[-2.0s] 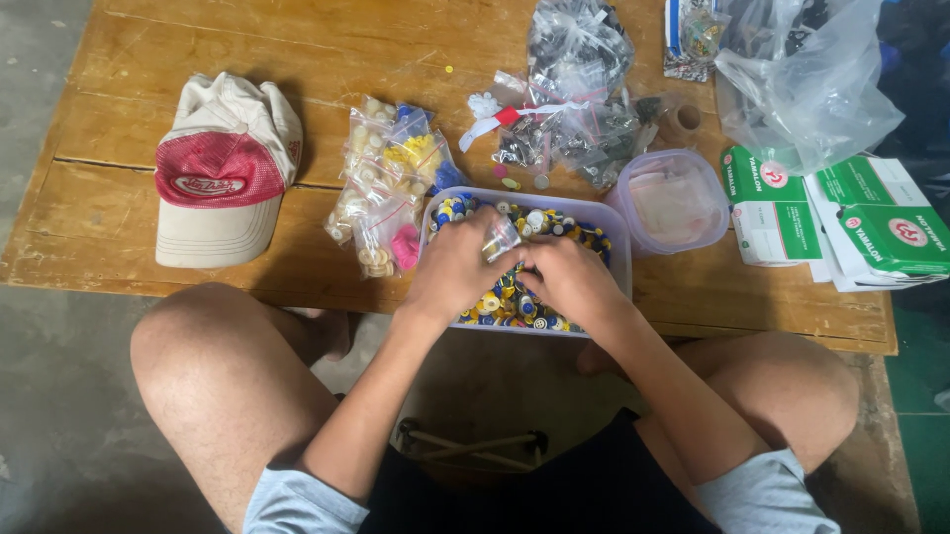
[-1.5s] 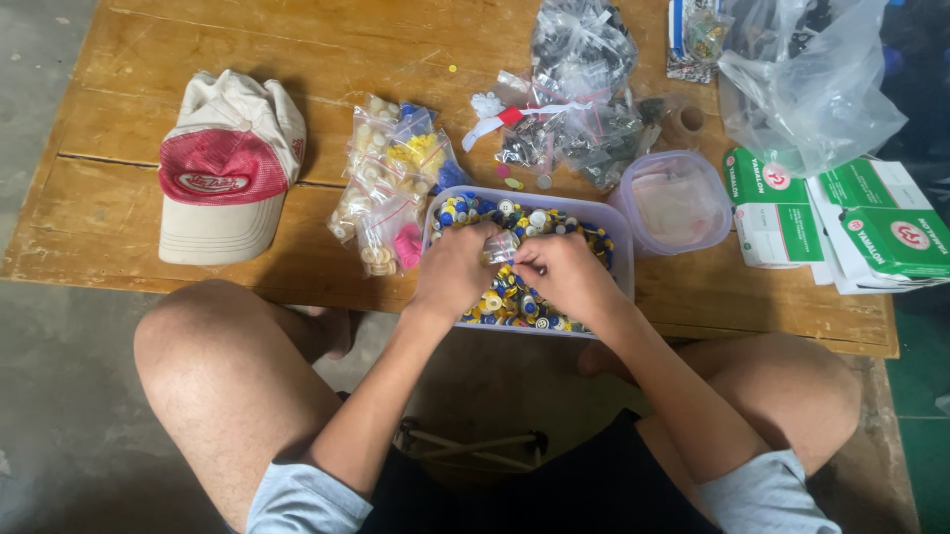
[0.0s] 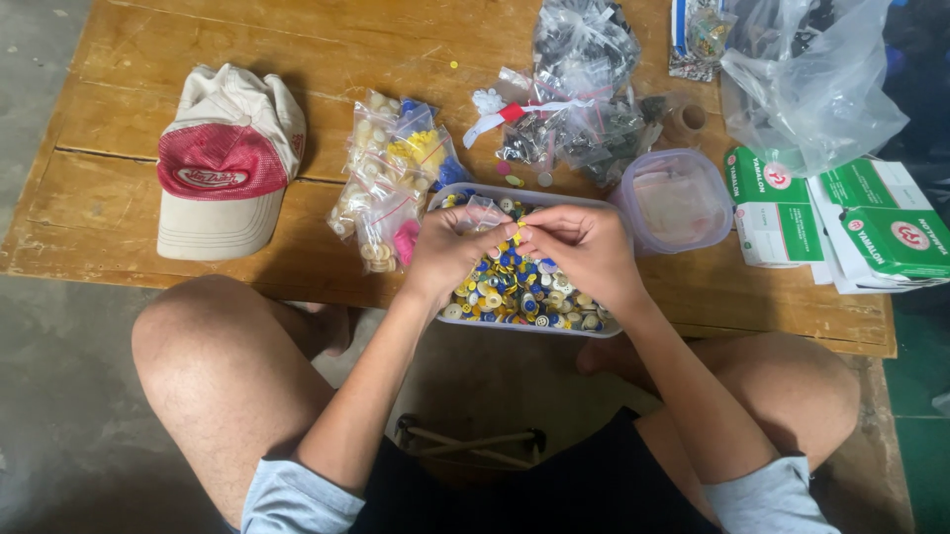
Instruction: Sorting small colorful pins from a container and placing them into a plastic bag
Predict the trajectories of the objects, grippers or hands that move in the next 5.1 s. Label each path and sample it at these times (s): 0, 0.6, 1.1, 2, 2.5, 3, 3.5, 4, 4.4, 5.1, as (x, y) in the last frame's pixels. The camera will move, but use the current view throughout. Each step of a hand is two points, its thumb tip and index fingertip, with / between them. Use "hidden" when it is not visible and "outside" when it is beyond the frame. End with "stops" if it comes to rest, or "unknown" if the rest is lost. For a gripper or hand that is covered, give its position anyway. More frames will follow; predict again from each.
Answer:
small clear zip bag of yellow pins: (481, 218) (498, 236) (489, 236) (496, 244) (496, 245) (487, 239) (502, 244) (485, 224) (488, 229) (496, 232)
small yellow pin: hidden hidden hidden (525, 249) hidden hidden hidden (517, 223) (516, 223) hidden
left hand: (514, 227)/(511, 218) (531, 243)/(524, 230) (491, 250)/(496, 231) (486, 262)/(498, 239) (494, 261)/(499, 241) (488, 254)/(498, 234) (481, 248)/(505, 231) (497, 225)/(509, 213) (511, 230)/(515, 219) (514, 250)/(515, 222)
right hand: (527, 238)/(521, 221) (528, 225)/(515, 210) (541, 263)/(535, 241) (526, 262)/(520, 246) (531, 259)/(528, 248) (518, 243)/(511, 236) (523, 243)/(514, 233) (525, 231)/(519, 217) (525, 231)/(520, 213) (510, 247)/(501, 233)

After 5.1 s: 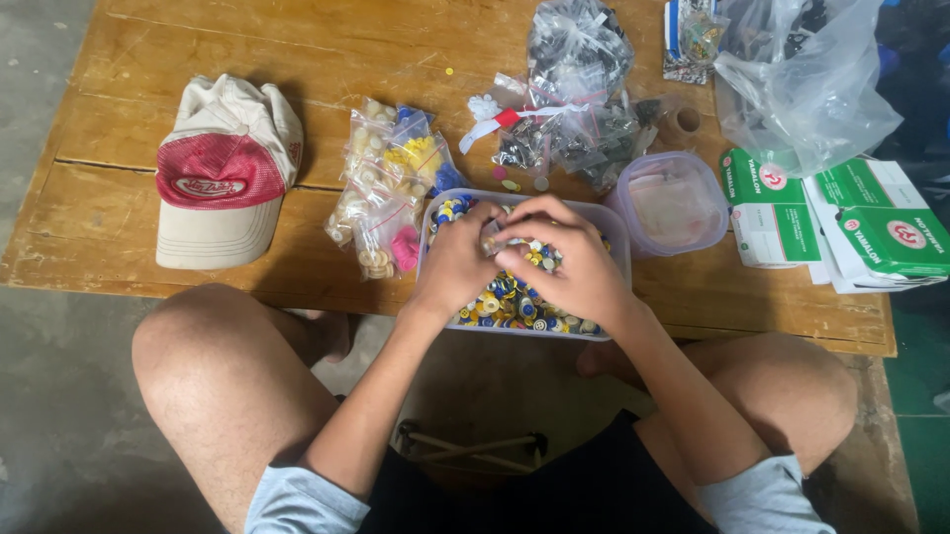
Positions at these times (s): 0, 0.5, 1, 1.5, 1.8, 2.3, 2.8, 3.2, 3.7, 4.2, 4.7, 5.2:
small clear zip bag of yellow pins: (491, 236) (479, 194) (466, 186) (474, 187) (480, 193) (483, 202) (495, 219) (500, 228) (497, 225) (488, 205) (474, 199) (482, 205)
pinch of yellow pins: hidden hidden hidden hidden hidden (519, 232) (529, 221) (546, 204) hidden hidden hidden hidden
left hand: (510, 253)/(510, 225) (515, 219)/(491, 202) (502, 213)/(487, 183) (490, 221)/(499, 188) (491, 220)/(500, 195) (495, 194)/(501, 202) (526, 234)/(517, 213) (530, 232)/(525, 225) (528, 213)/(528, 221) (503, 193)/(507, 199) (501, 190)/(492, 196) (509, 200)/(497, 205)
right hand: (505, 250)/(496, 236) (554, 218)/(541, 203) (547, 273)/(542, 279) (488, 271)/(475, 264) (497, 269)/(492, 266) (526, 239)/(519, 222) (533, 226)/(532, 206) (552, 204)/(550, 187) (539, 217)/(528, 207) (558, 197)/(545, 185) (510, 258)/(510, 237) (509, 262)/(506, 249)

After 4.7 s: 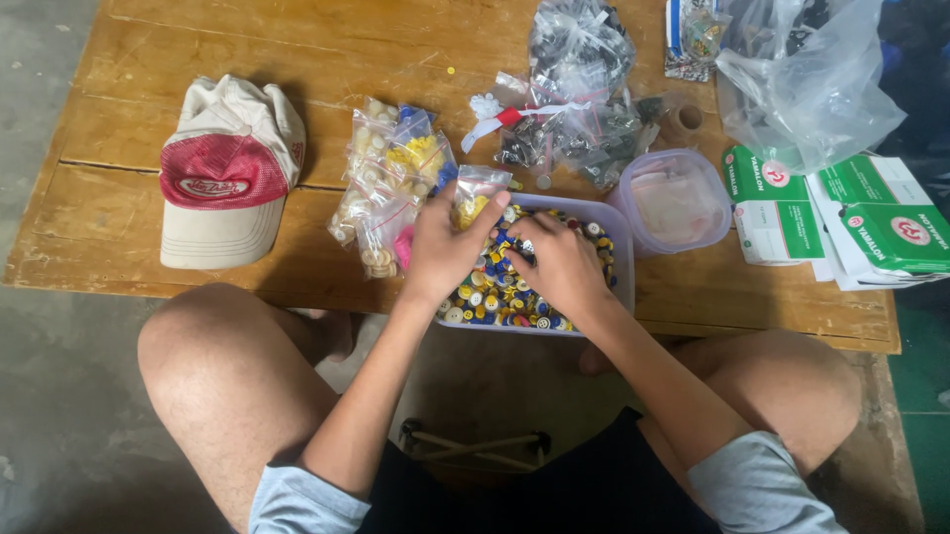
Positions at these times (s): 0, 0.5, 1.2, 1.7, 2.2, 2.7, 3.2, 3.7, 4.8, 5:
small clear zip bag of yellow pins: (477, 197) (484, 203) (489, 204) (477, 216) (470, 207) (469, 209) (474, 212) (477, 213) (501, 236) (483, 217)
left hand: (503, 188)/(495, 194) (512, 198)/(500, 203) (519, 204)/(506, 204) (511, 217)/(498, 205) (506, 218)/(503, 211) (509, 218)/(498, 202) (513, 222)/(499, 201) (516, 222)/(507, 203) (524, 253)/(510, 250) (513, 217)/(489, 214)
right hand: (513, 256)/(512, 235) (511, 260)/(508, 247) (515, 259)/(517, 253) (515, 238)/(510, 227) (525, 224)/(518, 216) (527, 220)/(519, 212) (520, 230)/(521, 217) (524, 227)/(524, 218) (518, 232)/(512, 234) (536, 212)/(522, 206)

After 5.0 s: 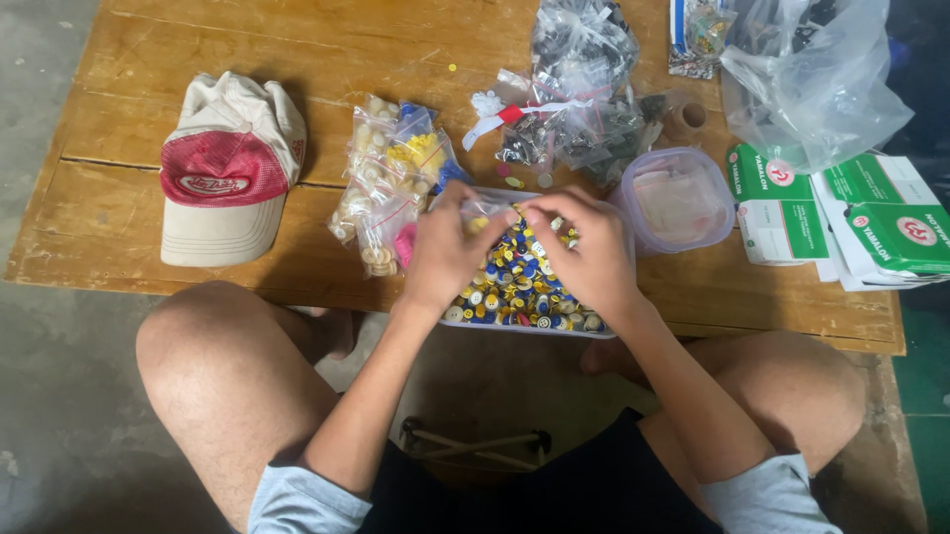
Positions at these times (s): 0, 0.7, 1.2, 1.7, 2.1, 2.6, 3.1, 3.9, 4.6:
small clear zip bag of yellow pins: (481, 217) (462, 205) (473, 210) (472, 213) (476, 216) (483, 219) stops
left hand: (511, 217)/(487, 213) (507, 211)/(457, 192) (498, 218)/(483, 190) (487, 221)/(477, 194) (491, 231)/(481, 205) (501, 225)/(483, 202) (505, 230)/(488, 212) (507, 225)/(512, 215) (515, 223)/(514, 206)
right hand: (534, 211)/(520, 205) (509, 259)/(507, 252) (506, 254)/(504, 250) (509, 251)/(505, 247) (509, 252)/(508, 249) (511, 251)/(506, 249) (515, 247)/(507, 241) (522, 233)/(514, 217) (526, 228)/(522, 213)

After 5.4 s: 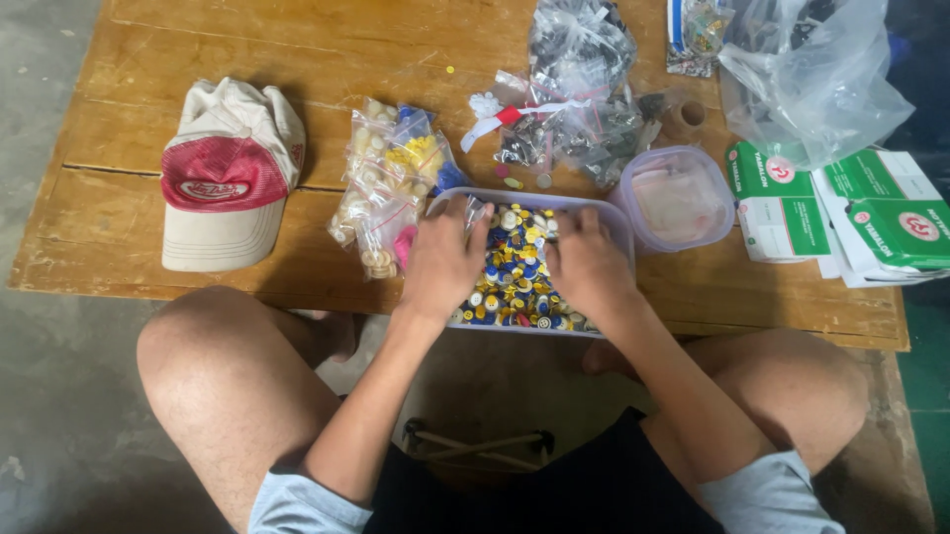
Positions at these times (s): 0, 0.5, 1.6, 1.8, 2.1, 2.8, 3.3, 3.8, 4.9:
small clear zip bag of yellow pins: (473, 217) (469, 228) (482, 224) (495, 240) (503, 257) (499, 252) (495, 248) (495, 237) (494, 235)
left hand: (486, 206)/(481, 228) (492, 219)/(491, 237) (493, 232)/(498, 214) (484, 253)/(498, 228) (491, 272)/(504, 256) (484, 265)/(496, 252) (488, 263)/(497, 253) (517, 252)/(510, 239) (518, 222)/(509, 228)
right hand: (546, 249)/(559, 217) (504, 248)/(525, 236) (530, 255)/(520, 243) (528, 271)/(519, 253) (532, 260)/(526, 252) (520, 258)/(521, 262) (510, 263)/(510, 265) (529, 225)/(522, 219) (513, 262)/(521, 250)

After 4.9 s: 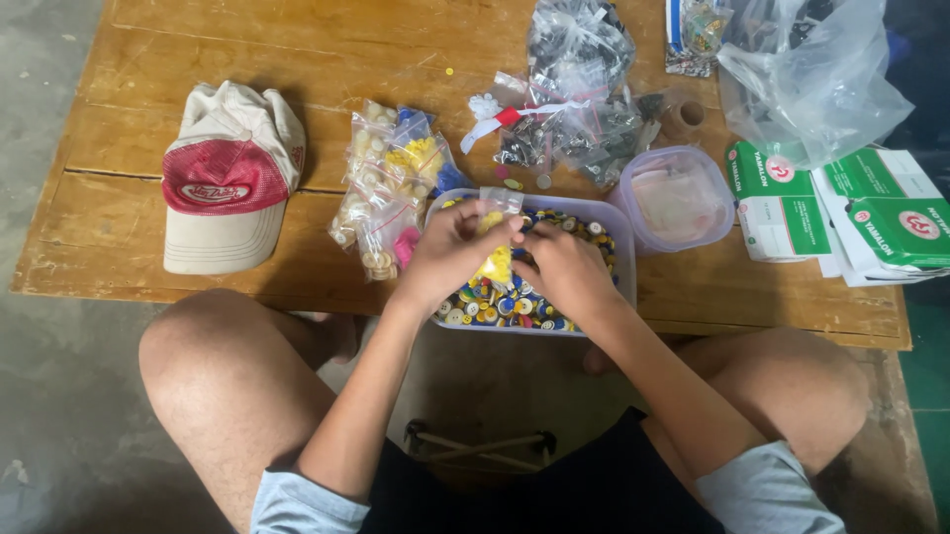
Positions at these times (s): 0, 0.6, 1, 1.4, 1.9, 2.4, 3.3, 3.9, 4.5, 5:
small clear zip bag of yellow pins: (494, 236) (481, 224) (486, 224) (492, 224) (508, 229) (502, 218) (484, 208) (480, 206) stops
pinch of yellow pins: hidden hidden (515, 242) (533, 212) (541, 206) hidden hidden hidden hidden hidden
left hand: (519, 223)/(510, 229) (508, 203)/(496, 196) (510, 231)/(492, 202) (520, 216)/(510, 201) (540, 234)/(538, 202) (523, 212)/(523, 193) (501, 193)/(504, 196) (501, 211)/(482, 199) (510, 212)/(473, 176) (492, 204)/(482, 184)
right hand: (514, 263)/(522, 251) (519, 252)/(518, 248) (523, 242)/(508, 234) (540, 215)/(529, 205) (548, 207)/(537, 198) (558, 199)/(534, 181) (486, 309)/(538, 261) (540, 248)/(555, 219) (547, 240)/(544, 230) (551, 245)/(548, 232)

